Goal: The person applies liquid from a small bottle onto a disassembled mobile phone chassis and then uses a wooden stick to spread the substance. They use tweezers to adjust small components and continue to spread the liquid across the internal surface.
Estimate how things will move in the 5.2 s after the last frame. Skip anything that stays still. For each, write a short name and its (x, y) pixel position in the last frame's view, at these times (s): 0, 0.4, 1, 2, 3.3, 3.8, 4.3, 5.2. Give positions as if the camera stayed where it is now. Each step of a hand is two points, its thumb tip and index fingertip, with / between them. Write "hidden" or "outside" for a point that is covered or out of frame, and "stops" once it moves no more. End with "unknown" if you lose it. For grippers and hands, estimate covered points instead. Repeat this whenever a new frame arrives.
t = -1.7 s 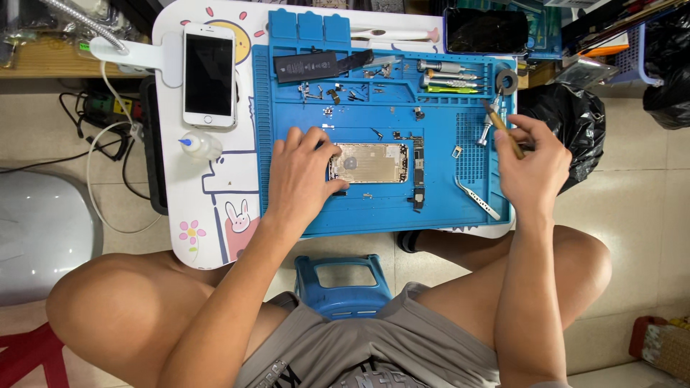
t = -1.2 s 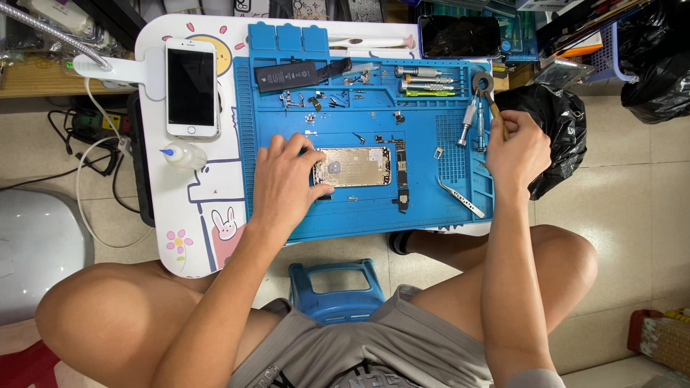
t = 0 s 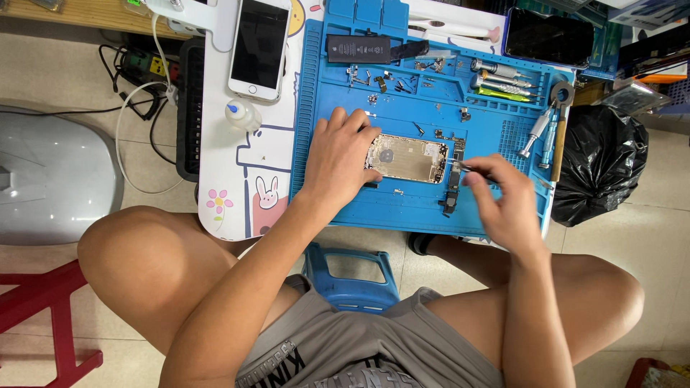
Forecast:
curved metal tweezers: (474, 170) (404, 155) (394, 153) (396, 153) (400, 147) (404, 143) (399, 145) (410, 143)
right hand: (469, 172)/(463, 164) (399, 153)/(394, 146) (394, 152)/(390, 146) (395, 150)/(391, 145) (398, 147)/(394, 143) (402, 144)/(399, 139) (397, 144)/(396, 139) (406, 141)/(401, 139)

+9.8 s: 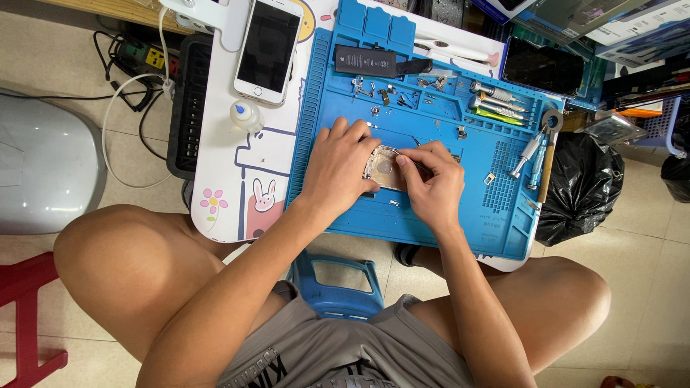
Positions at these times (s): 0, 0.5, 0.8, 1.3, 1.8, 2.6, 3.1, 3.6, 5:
curved metal tweezers: (408, 157) (421, 164) (421, 166) (435, 165) (428, 168) (414, 168) (405, 163) stops
left hand: (375, 190)/(377, 145) (387, 162)/(387, 145) (387, 157)/(393, 161) (286, 172)/(288, 170) (256, 162)/(257, 163) (334, 172)/(335, 167) (368, 174)/(373, 147) (370, 172)/(374, 151) (372, 173)/(373, 153)
right hand: (402, 154)/(399, 152) (408, 158)/(405, 152) (409, 161)/(405, 154) (423, 160)/(420, 154) (415, 164)/(413, 158) (404, 163)/(404, 156) (397, 160)/(392, 154) stops

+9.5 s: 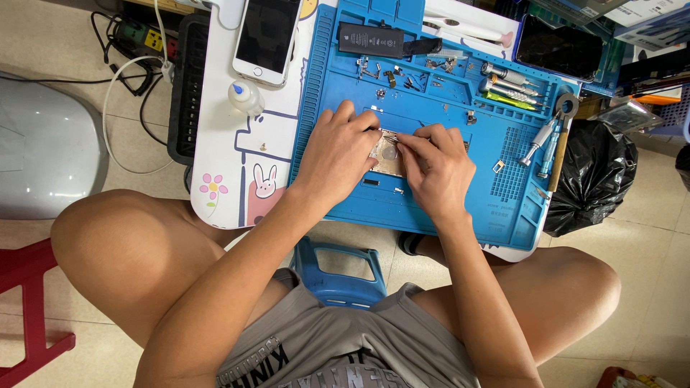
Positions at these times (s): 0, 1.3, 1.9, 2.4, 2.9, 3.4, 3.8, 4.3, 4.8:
curved metal tweezers: (406, 142) (421, 153) (448, 165) (497, 188) (514, 211) (517, 216) stops
small clear bottle with blue nozzle: (246, 98) (246, 98) (246, 98) (246, 98) (246, 98) (263, 98) (398, 158) (445, 160) (426, 166)
left hand: (382, 157)/(376, 138) (390, 143)/(390, 143) (357, 141)/(358, 144) (252, 164)/(252, 166) (245, 151)/(241, 149) (276, 113)/(253, 86) (405, 181)/(398, 142) (368, 167)/(382, 126) (361, 163)/(380, 136)
right hand: (402, 141)/(399, 139) (406, 148)/(404, 142) (437, 154)/(434, 148) (479, 175)/(483, 168) (507, 210)/(508, 208) (499, 175)/(507, 171) (422, 182)/(415, 143) (455, 161)/(449, 149) (431, 169)/(431, 155)

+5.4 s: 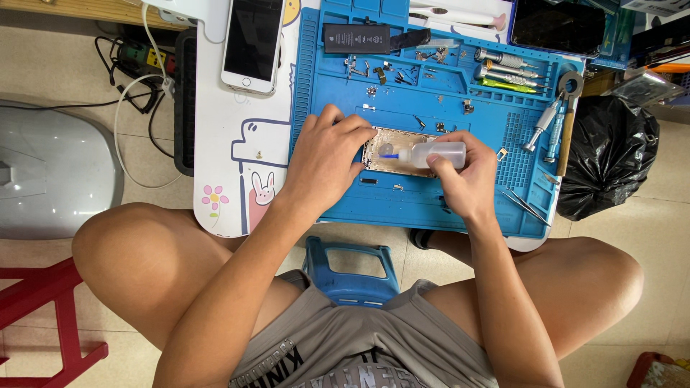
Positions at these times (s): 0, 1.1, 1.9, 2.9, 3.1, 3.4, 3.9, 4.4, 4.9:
wooden-handled scraper tool: (567, 138) (567, 138) (567, 138) (567, 138) (567, 130) (572, 128) (499, 131) (417, 171) (391, 178)
small clear bottle with blue nozzle: (431, 155) (430, 146) (443, 138) (227, 121) (234, 122) (237, 120) (243, 118) stops
left hand: (358, 165)/(373, 136) (359, 164)/(373, 137) (364, 166)/(374, 136) (233, 126)/(221, 106) (236, 128)/(225, 103) (243, 132)/(223, 97) (361, 175)/(357, 143) (371, 165)/(385, 125) (373, 169)/(386, 126)
right hand: (430, 160)/(429, 148) (429, 149)/(432, 139) (444, 145)/(439, 134) (600, 135)/(598, 124) (564, 145)/(567, 144) (580, 154)/(576, 149) (510, 131)/(508, 121) (410, 168)/(409, 162) (382, 180)/(380, 166)

